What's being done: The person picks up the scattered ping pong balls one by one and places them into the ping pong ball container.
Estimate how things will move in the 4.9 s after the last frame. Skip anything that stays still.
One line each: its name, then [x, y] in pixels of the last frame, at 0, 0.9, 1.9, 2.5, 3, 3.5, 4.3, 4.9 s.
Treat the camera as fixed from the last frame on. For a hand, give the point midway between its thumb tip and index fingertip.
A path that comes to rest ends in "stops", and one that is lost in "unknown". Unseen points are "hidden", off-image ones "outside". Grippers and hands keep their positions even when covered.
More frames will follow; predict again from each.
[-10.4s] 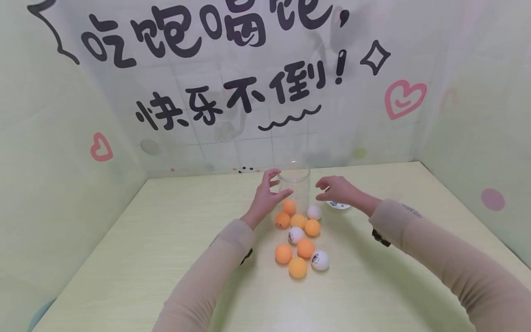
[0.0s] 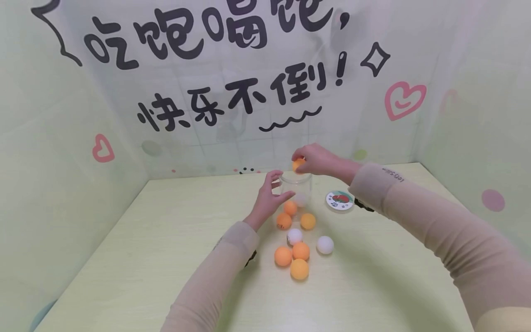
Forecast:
yellow-orange ping pong ball: [299, 165] [294, 196] stops
white ping pong ball with logo: [324, 245] [324, 245] [324, 245] [323, 244] [322, 241] [322, 226] [319, 205] [310, 190]
right hand: [288, 166] [296, 165] [311, 229] [313, 244] [313, 241] [313, 227] [308, 206] [301, 191]

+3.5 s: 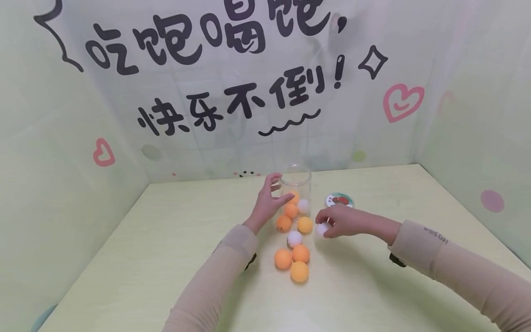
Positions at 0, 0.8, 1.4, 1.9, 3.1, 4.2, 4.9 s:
white ping pong ball with logo: [323, 229] [319, 208] [310, 193] [304, 181] [295, 169] [297, 209] [297, 209]
right hand: [313, 229] [309, 210] [301, 195] [296, 181] [286, 170] [297, 184] [291, 244]

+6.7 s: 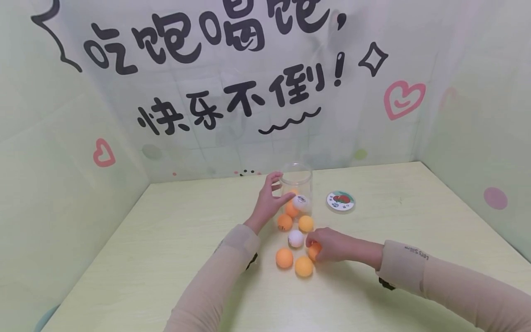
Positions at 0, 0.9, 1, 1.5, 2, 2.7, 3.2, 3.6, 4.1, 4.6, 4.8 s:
orange ping pong ball: [315, 250] [319, 233] [319, 229] [316, 212] [315, 196] [308, 179] [303, 170] [302, 166] [300, 168] [289, 192] [289, 192]
right hand: [306, 253] [310, 233] [310, 230] [307, 214] [304, 198] [297, 181] [293, 171] stops

